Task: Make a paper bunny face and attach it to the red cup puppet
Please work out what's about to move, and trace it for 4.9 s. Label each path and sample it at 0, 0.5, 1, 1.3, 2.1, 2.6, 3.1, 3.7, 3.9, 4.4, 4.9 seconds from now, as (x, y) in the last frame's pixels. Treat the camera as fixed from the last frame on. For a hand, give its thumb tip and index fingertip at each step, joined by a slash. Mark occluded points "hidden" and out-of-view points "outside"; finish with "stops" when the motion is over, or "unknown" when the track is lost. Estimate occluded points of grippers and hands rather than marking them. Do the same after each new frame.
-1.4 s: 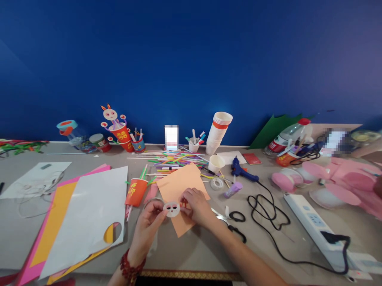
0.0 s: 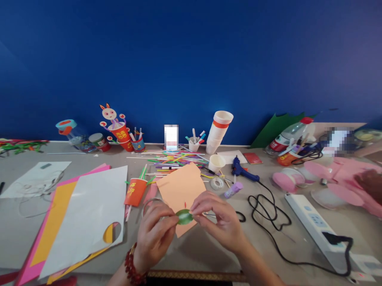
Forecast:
white paper bunny face with green back: (184, 217) (186, 216) (186, 217) (186, 217) (185, 215) (183, 215) (183, 227) (184, 226) (184, 226) (186, 226) (182, 222)
small peach and red paper ear: (191, 216) (190, 222) (190, 223) (189, 223) (182, 203) (179, 210) (179, 236) hidden hidden hidden (181, 226)
left hand: (172, 221)/(181, 221) (175, 223)/(184, 222) (176, 222)/(184, 223) (175, 220)/(183, 222) (179, 212)/(177, 216) (179, 204)/(179, 211) (171, 225)/(177, 225) (172, 224)/(179, 226) (172, 225)/(179, 226) (173, 225)/(180, 227) (173, 219)/(179, 220)
right hand: (195, 214)/(194, 217) (196, 225)/(192, 228) (196, 225)/(192, 230) (196, 225)/(192, 231) (189, 211)/(192, 218) (188, 215)/(190, 218) (194, 231)/(188, 234) (192, 226)/(190, 230) (192, 226)/(190, 229) (193, 226)/(190, 230) (187, 220)/(192, 225)

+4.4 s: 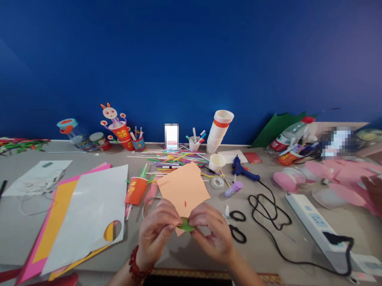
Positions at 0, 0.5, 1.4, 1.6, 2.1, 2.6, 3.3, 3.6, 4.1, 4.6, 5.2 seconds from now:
white paper bunny face with green back: (186, 225) (182, 221) (186, 213) (185, 213) (182, 213) (167, 208) (174, 209) (176, 210) (186, 230) stops
small peach and red paper ear: hidden (180, 225) (179, 205) (178, 205) (178, 202) (162, 198) (169, 199) (171, 200) (178, 242) stops
small peach and red paper ear: (185, 204) (185, 204) (185, 204) (185, 204) (185, 204) (185, 204) (185, 205) (187, 201) (193, 226) (191, 237) (190, 238)
left hand: (172, 224)/(179, 225) (173, 218)/(179, 219) (179, 206)/(176, 199) (178, 206)/(175, 200) (179, 210)/(177, 198) (167, 205)/(166, 204) (173, 206)/(171, 204) (176, 207)/(174, 207) (177, 228)/(184, 228) stops
right hand: (192, 225)/(190, 228) (187, 219)/(192, 223) (187, 212)/(190, 217) (186, 211)/(189, 214) (185, 213)/(190, 216) (194, 205)/(192, 206) (190, 205)/(186, 202) (188, 198)/(189, 196) (204, 228)/(199, 231) (203, 241)/(195, 245) (203, 244)/(195, 247)

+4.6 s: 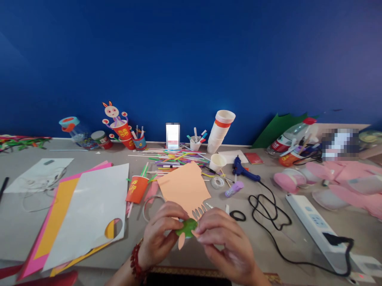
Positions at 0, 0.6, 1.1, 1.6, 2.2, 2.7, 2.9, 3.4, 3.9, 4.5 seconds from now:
white paper bunny face with green back: (187, 228) (187, 227) (187, 226) (185, 217) (186, 219) (186, 218) (186, 218) (186, 218) (186, 216) (187, 222)
small peach and red paper ear: (181, 241) (181, 240) (184, 229) (179, 205) (180, 206) (180, 206) (181, 206) (181, 206) (180, 214) (183, 240)
small peach and red paper ear: (195, 234) (193, 235) (192, 228) (192, 208) (193, 208) (193, 207) (193, 207) (192, 207) (193, 216) (197, 236)
left hand: (179, 228)/(188, 228) (179, 227)/(185, 227) (183, 225)/(186, 229) (184, 212)/(178, 216) (184, 213)/(178, 220) (184, 213)/(178, 219) (184, 212)/(178, 218) (184, 212)/(179, 218) (184, 214)/(184, 218) (178, 224)/(185, 222)
right hand: (204, 239)/(197, 243) (204, 243)/(196, 245) (198, 231)/(194, 227) (191, 213)/(191, 213) (193, 206)/(195, 215) (193, 206)/(194, 214) (193, 205)/(194, 214) (190, 210)/(192, 214) (192, 215)/(193, 220) (199, 227)/(199, 218)

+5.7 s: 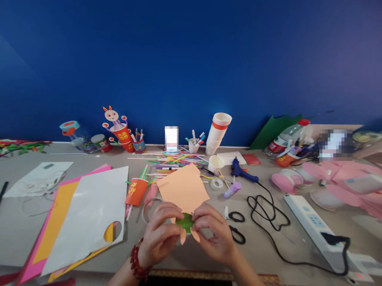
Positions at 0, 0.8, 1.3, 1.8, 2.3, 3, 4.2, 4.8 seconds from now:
white paper bunny face with green back: (185, 222) (183, 210) (182, 205) (189, 201) (187, 204) (186, 217) stops
small peach and red paper ear: (183, 237) (180, 198) (179, 195) (185, 191) (182, 199) (186, 229) stops
small peach and red paper ear: (196, 236) (189, 200) (188, 196) (194, 191) (191, 202) (193, 225) hidden hidden
large thin white tape roll: (153, 211) (153, 211) (153, 211) (153, 211) (157, 209) (165, 204) (179, 199) (179, 197)
left hand: (178, 229)/(184, 232) (181, 208)/(178, 198) (182, 209)/(178, 198) (144, 184)/(146, 182) (174, 208)/(174, 204) (162, 218)/(165, 216) (180, 218)/(189, 203) (178, 215)/(189, 200)
right hand: (196, 228)/(194, 232) (189, 207)/(193, 209) (188, 206)/(192, 208) (194, 200)/(198, 203) (193, 205)/(195, 209) (199, 219)/(193, 220) (192, 211)/(191, 213) (188, 213)/(187, 215)

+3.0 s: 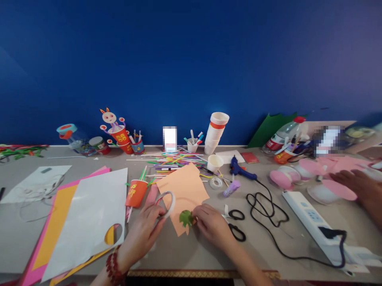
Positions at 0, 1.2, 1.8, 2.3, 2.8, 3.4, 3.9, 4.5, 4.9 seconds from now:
large thin white tape roll: (165, 204) (179, 199) (179, 197) (179, 198) (157, 202) (150, 206) stops
short strip of white tape: hidden hidden hidden hidden (203, 207) (192, 211) (187, 213) (188, 220) (188, 221)
left hand: (163, 219)/(165, 216) (180, 218)/(188, 203) (178, 215)/(189, 200) (177, 217)/(189, 203) (156, 216)/(165, 200) (179, 217)/(188, 209) (184, 210)/(181, 212) stops
right hand: (200, 218)/(193, 219) (192, 211)/(192, 213) (188, 213)/(187, 215) (189, 214)/(188, 219) (209, 210)/(204, 206) (196, 216)/(191, 210) (199, 218)/(191, 213) (200, 220)/(193, 213) (199, 221)/(194, 216)

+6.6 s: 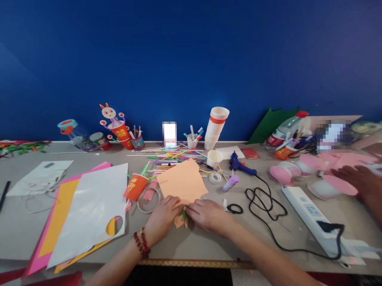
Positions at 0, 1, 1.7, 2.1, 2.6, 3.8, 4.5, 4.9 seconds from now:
white paper bunny face with green back: (184, 214) (184, 181) (178, 184) (181, 183) (184, 186) (182, 189) stops
small peach and red paper ear: (186, 223) (180, 173) hidden hidden hidden hidden hidden hidden
left hand: (177, 211)/(187, 207) (182, 181)/(181, 185) (183, 190)/(181, 186) (177, 185)/(179, 188) (183, 188)/(181, 194) (180, 191)/(182, 195) stops
right hand: (193, 215)/(187, 213) (186, 183)/(187, 189) (186, 194)/(181, 187) (189, 189)/(191, 178) (193, 188)/(194, 181) (187, 193)/(183, 191) stops

